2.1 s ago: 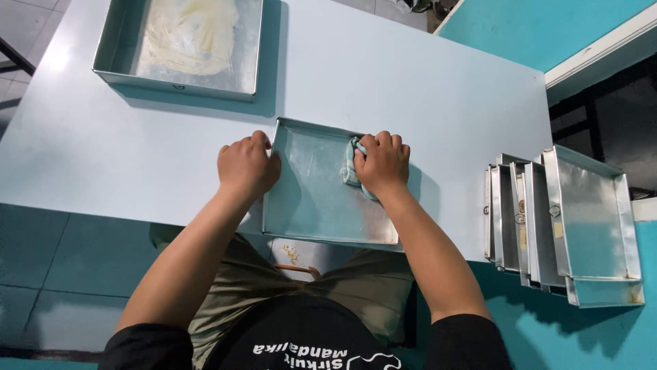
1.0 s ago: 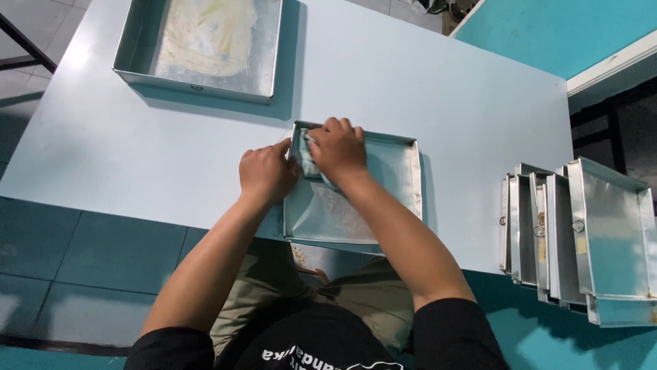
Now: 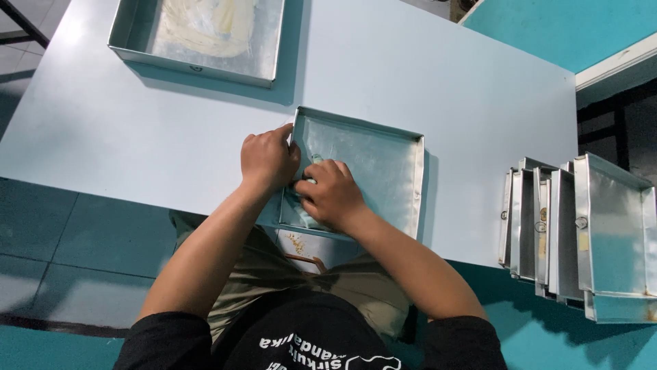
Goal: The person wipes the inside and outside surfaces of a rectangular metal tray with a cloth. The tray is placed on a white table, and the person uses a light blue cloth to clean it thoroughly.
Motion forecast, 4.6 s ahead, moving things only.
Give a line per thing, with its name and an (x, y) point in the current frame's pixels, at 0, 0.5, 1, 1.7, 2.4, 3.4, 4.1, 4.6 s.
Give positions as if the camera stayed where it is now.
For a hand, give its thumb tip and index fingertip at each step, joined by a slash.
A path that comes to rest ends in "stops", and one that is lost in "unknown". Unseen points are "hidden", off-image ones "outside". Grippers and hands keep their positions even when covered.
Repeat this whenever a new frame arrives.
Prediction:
light blue cloth: (306, 195) (357, 185) (303, 212) (336, 206) (372, 201) (362, 197) (379, 191) (306, 196)
right hand: (303, 197)/(300, 189) (357, 171)/(351, 161) (308, 218)/(296, 214) (333, 220)/(328, 224) (369, 209)/(384, 171) (368, 205)/(362, 183) (381, 195)/(385, 176) (324, 210)/(311, 174)

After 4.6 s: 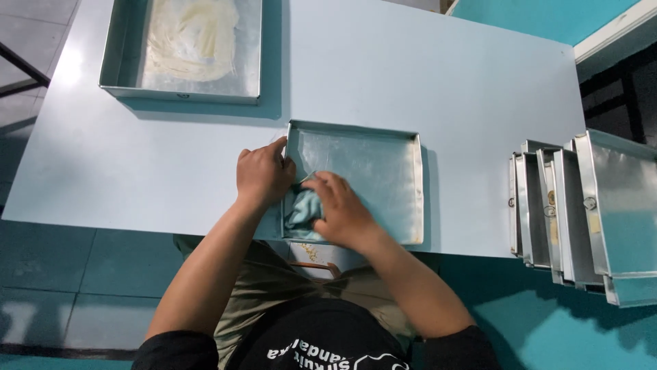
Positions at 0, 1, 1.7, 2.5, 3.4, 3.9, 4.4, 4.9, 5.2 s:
light blue cloth: (303, 207) (367, 170) (293, 205) (331, 190) (345, 193) (339, 137) (357, 183) (396, 215) (332, 173)
left hand: (286, 161)/(286, 140) (287, 167)/(290, 150) (285, 164)/(285, 143) (335, 235)/(339, 192) (328, 225)/(340, 208) (314, 164)/(330, 145) (331, 209)/(347, 196) (375, 244)/(387, 230) (310, 205)/(322, 188)
right hand: (322, 219)/(305, 185) (376, 166)/(376, 145) (305, 209)/(305, 183) (417, 198)/(424, 187) (420, 197)/(424, 186) (418, 200)/(421, 186) stops

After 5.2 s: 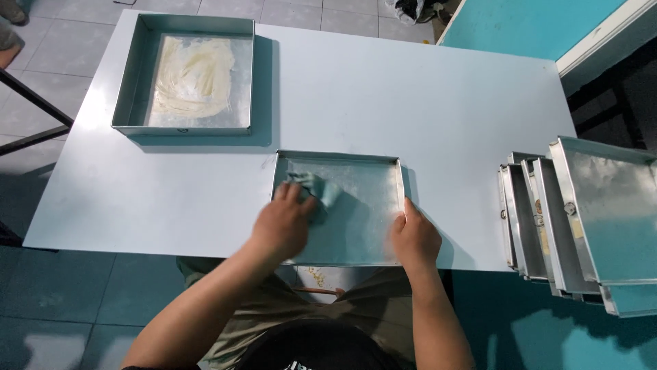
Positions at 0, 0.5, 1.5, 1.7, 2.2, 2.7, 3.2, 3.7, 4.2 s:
light blue cloth: (316, 193) (372, 238) (324, 229) (324, 228) (310, 187) (317, 179) (314, 187) (375, 242) (337, 187)
left hand: (296, 224)/(308, 208) (361, 268)/(374, 255) (297, 252)/(312, 249) (298, 250)/(314, 245) (295, 216)/(308, 208) (305, 212)/(316, 198) (292, 208)/(303, 198) (355, 262)/(364, 256) (324, 213)/(335, 206)

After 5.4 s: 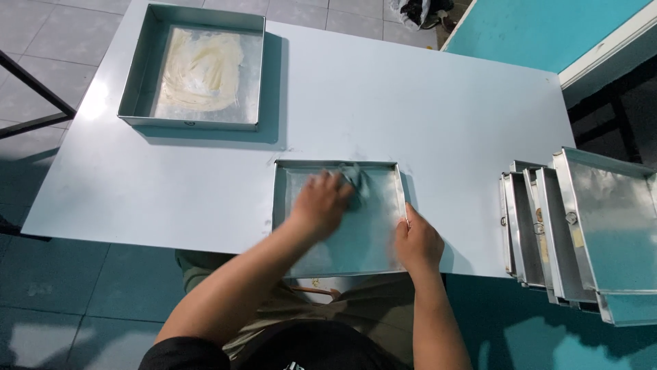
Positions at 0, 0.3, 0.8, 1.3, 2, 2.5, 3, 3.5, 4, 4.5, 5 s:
light blue cloth: (352, 185) (359, 194) (320, 176) (368, 250) (380, 249) (317, 232) (372, 184) (379, 249) (387, 200) (389, 207) (366, 215)
left hand: (337, 203)/(345, 194) (343, 219)/(354, 209) (305, 194)/(314, 183) (333, 283)/(356, 261) (361, 264)/(376, 258) (291, 253)/(308, 245) (353, 197)/(360, 194) (357, 263)/(364, 261) (372, 201)/(374, 198) (372, 223)/(378, 218) (333, 203)/(320, 174)
right hand: (402, 220)/(406, 205) (401, 220)/(405, 206) (402, 219)/(406, 205) (402, 220)/(406, 206) (401, 219)/(405, 204) (400, 220)/(403, 204) (402, 224)/(404, 206) (398, 220)/(400, 204) (402, 225)/(402, 222) (401, 234)/(403, 207) (401, 227)/(401, 208)

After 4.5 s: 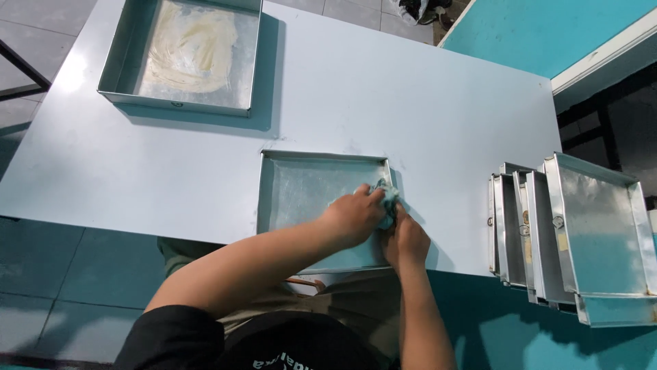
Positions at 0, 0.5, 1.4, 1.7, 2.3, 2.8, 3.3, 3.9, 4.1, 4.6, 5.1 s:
light blue cloth: (384, 203) (361, 210) (345, 194) (327, 193) (360, 194) (297, 177) (348, 187) (306, 216) (345, 196) (293, 231) (361, 232)
left hand: (368, 219)/(373, 214) (331, 197)/(319, 167) (261, 204)/(264, 183) (264, 202)/(263, 185) (265, 201)/(265, 182) (267, 201)/(267, 186) (266, 200)/(266, 183) stops
right hand: (394, 231)/(398, 204) (395, 224)/(395, 205) (338, 180)/(373, 161) (321, 195)/(341, 156) (356, 198)/(354, 169) (288, 205)/(272, 182) (359, 209)/(341, 185) (326, 243)/(290, 203) (359, 216)/(331, 184) (306, 258)/(276, 255) (375, 251)/(351, 259)

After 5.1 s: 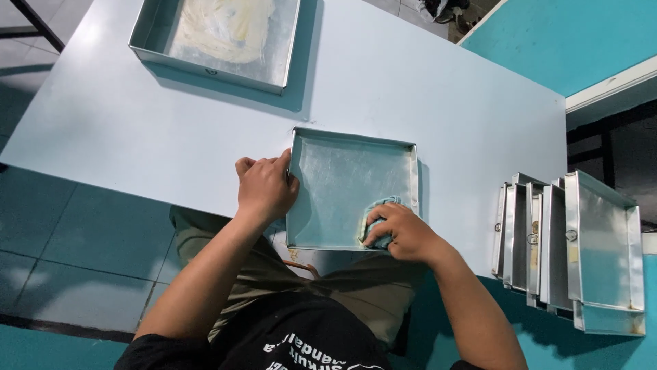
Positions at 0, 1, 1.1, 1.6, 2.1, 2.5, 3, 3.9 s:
light blue cloth: (377, 221) (334, 167) (316, 176) (380, 171) (316, 154) (337, 181) (324, 179) (317, 202)
right hand: (393, 241)/(369, 246) (333, 194)/(317, 163) (318, 207)/(298, 175) (369, 181)/(370, 150) (309, 173)/(297, 141) (349, 200)/(321, 170) (314, 209)/(303, 175) (314, 238)/(298, 223)

